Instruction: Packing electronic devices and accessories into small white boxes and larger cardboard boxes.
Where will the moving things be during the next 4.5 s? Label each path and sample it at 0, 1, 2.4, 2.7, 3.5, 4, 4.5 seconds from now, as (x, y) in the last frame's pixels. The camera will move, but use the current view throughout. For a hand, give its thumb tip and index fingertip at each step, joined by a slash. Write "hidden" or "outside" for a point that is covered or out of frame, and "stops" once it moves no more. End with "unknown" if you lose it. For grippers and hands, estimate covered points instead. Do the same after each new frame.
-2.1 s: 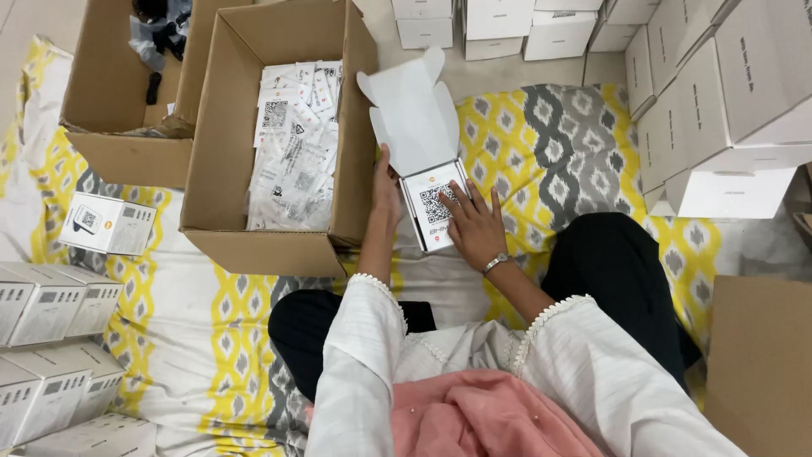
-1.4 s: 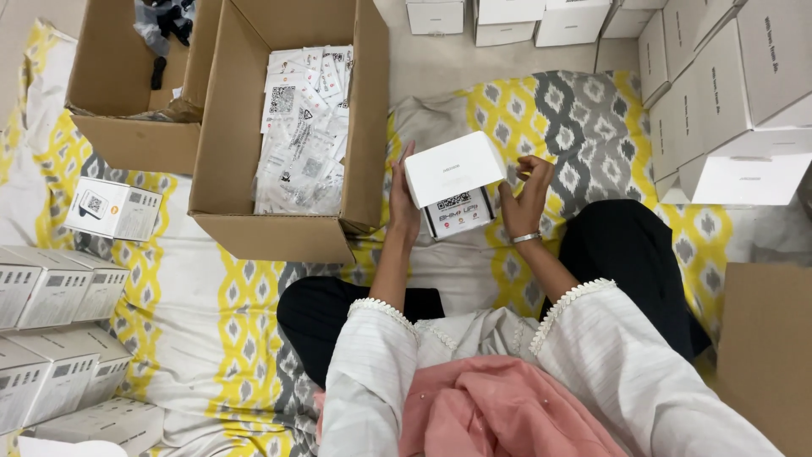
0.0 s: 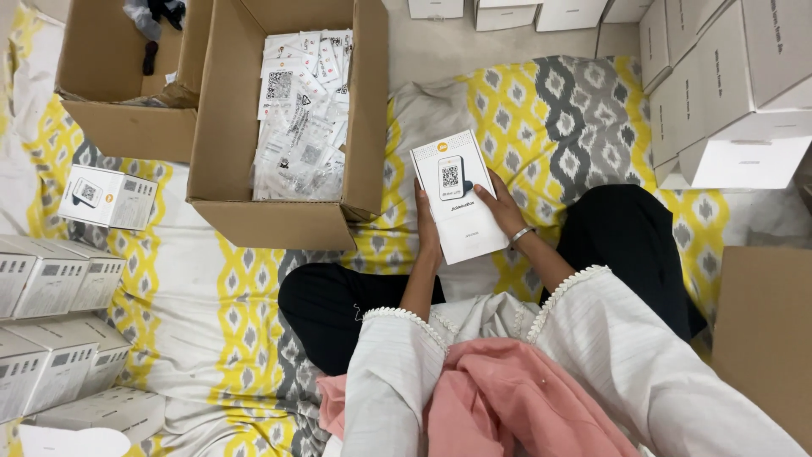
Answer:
white JioVoiceBox box: (457, 197) (454, 147) (627, 20) (626, 18) hidden hidden hidden
white JioVoiceBox box: (108, 198) (108, 198) (108, 198) (108, 198) (108, 198) (107, 153) (136, 160)
left hand: (420, 190)/(420, 178) (432, 133)/(420, 132) (588, 86)/(578, 51) (575, 95)/(571, 61) (196, 181)/(172, 178) (151, 127)/(95, 169) (154, 160)/(109, 189)
right hand: (474, 186)/(482, 164) (471, 128)/(485, 118) (596, 92)/(593, 43) (616, 74)/(595, 36) (257, 184)/(229, 154) (247, 193)/(211, 162) (221, 182)/(200, 151)

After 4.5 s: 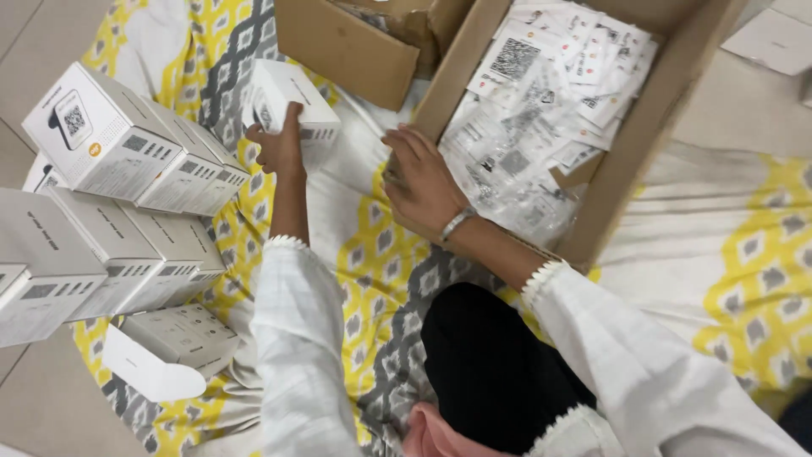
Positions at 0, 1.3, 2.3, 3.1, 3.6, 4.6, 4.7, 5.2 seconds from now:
white JioVoiceBox box: (292, 108) (679, 277) (671, 273) (715, 316) (720, 336) (692, 307) (697, 308) (682, 293)
left hand: (308, 114)/(249, 125) (671, 358)/(720, 261) (634, 293)/(704, 268) (674, 329)/(669, 315) (701, 304)/(682, 291) (748, 225)/(706, 177) (750, 292)/(777, 259) (648, 296)/(706, 261)
right hand: (388, 188)/(384, 147) (701, 300)/(673, 296) (677, 314)/(668, 326) (698, 374)/(719, 339) (682, 366)/(714, 343) (658, 358)/(684, 327) (659, 359)/(685, 327) (662, 363)/(684, 345)

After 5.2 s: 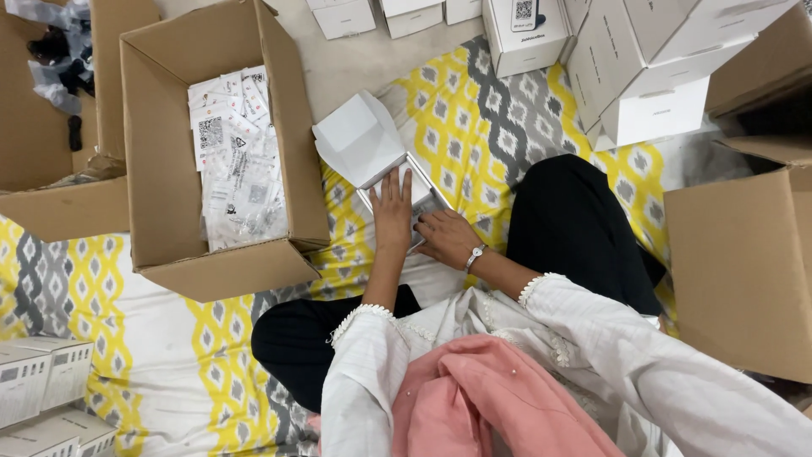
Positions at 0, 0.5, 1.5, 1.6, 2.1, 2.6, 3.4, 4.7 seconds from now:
large empty cardboard carton: (754, 273) (754, 273) (754, 273) (754, 273) outside (807, 242) (802, 248) (752, 257)
left hand: (401, 215)/(404, 170) (402, 209)/(407, 169) (616, 165)/(609, 143) (668, 182)/(643, 165) (736, 187)/(666, 180) (685, 161)/(640, 146) (626, 172)/(595, 141) (383, 186)/(367, 173)
right hand: (416, 253)/(420, 232) (416, 253)/(422, 235) (644, 162)/(663, 141) (703, 176)/(745, 153) (707, 235)/(736, 217) (662, 194)/(687, 181) (631, 189)/(678, 146) (427, 205)/(443, 170)

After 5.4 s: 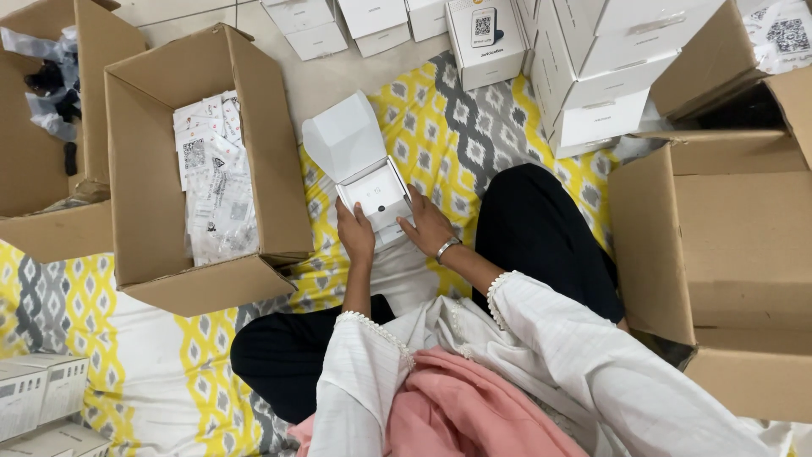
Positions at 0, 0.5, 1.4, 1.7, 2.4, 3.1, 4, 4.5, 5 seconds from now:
white JioVoiceBox box: (377, 203) (383, 218) (387, 200) (384, 200) (400, 223) (398, 221) (399, 221) (403, 221) (407, 195)
left hand: (356, 205)/(340, 193) (364, 223)/(347, 210) (356, 176)/(347, 174) (352, 176)/(345, 175) (359, 176)/(363, 185) (352, 177)/(344, 171) (353, 179)/(347, 178) (359, 177)/(352, 175) (370, 159)/(360, 156)
right hand: (399, 219)/(413, 184) (400, 210)/(410, 184) (404, 180)/(407, 157) (402, 180)/(404, 158) (417, 195)/(422, 172) (409, 179)/(404, 155) (437, 205)/(427, 175) (409, 188)/(412, 157) (420, 145)/(426, 144)

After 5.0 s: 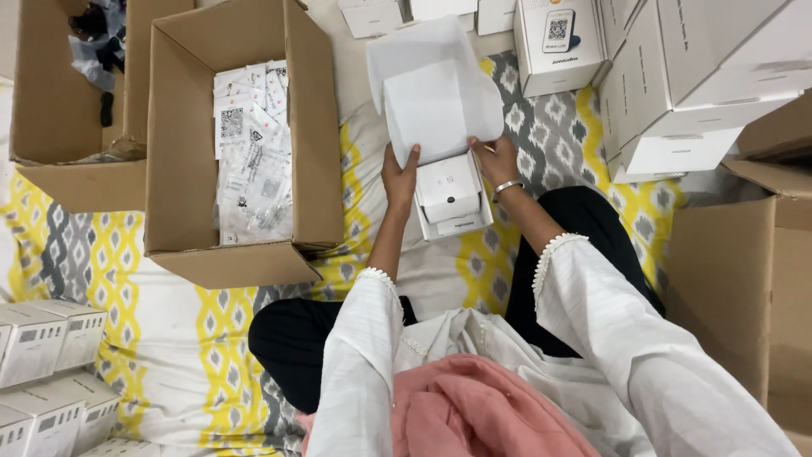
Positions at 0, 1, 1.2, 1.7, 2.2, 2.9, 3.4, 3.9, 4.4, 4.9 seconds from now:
white JioVoiceBox box: (450, 193) (435, 181) (429, 172) (446, 174) stops
QR speaker device in plastic bag: hidden hidden hidden outside outside (525, 174) (433, 176) (478, 130) (444, 154) (350, 209)
stack of white JioVoiceBox boxes: (704, 63) (704, 63) (704, 63) (704, 63) (704, 63) (704, 63) (704, 63) (704, 63) (704, 63) (730, 16)
left hand: (415, 149)/(403, 143) (420, 183)/(422, 142) (438, 168)/(432, 142) outside outside/(755, 251) (505, 173)/(518, 165) (425, 179)/(435, 174) (490, 139)/(492, 145) (468, 134)/(400, 101) outside
right hand: (470, 140)/(475, 139) (446, 177)/(434, 152) (457, 198)/(445, 173) outside outside (523, 234)/(558, 130) (461, 215)/(480, 182) (485, 171)/(497, 148) (503, 175)/(498, 156) outside

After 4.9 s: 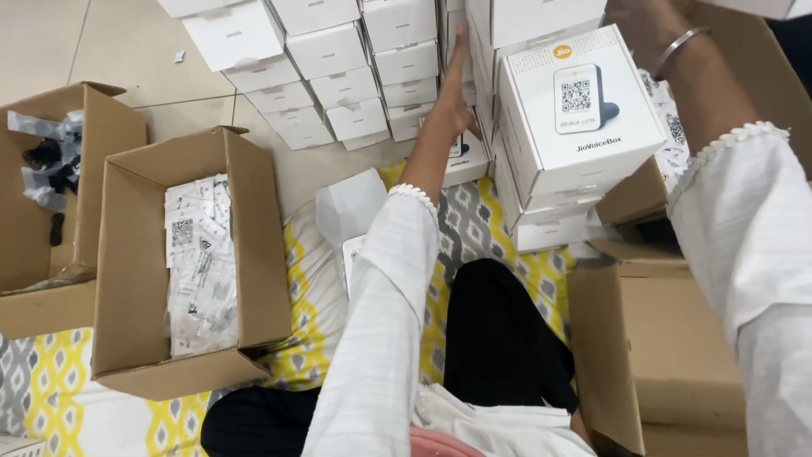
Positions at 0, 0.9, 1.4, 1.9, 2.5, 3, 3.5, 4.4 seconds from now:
stack of white JioVoiceBox boxes: (574, 127) (334, 186) (278, 251) (331, 249) (589, 179) (588, 134) stops
white JioVoiceBox box: hidden (492, 206) (492, 206) (492, 206) (492, 206) (492, 206) (498, 177) (536, 213)
left hand: (462, 29)/(453, 44) (315, 210)/(342, 189) (216, 298)/(245, 272) (271, 284)/(302, 255) (541, 187)/(526, 184) (555, 174)/(535, 164) (479, 186)/(478, 189) (504, 192)/(480, 193)
right hand: outside (380, 153)/(374, 156) (335, 240)/(328, 233) (403, 249)/(369, 235) (664, 203)/(628, 173) (676, 135)/(634, 119) (483, 214)/(524, 165) (515, 242)/(576, 197)

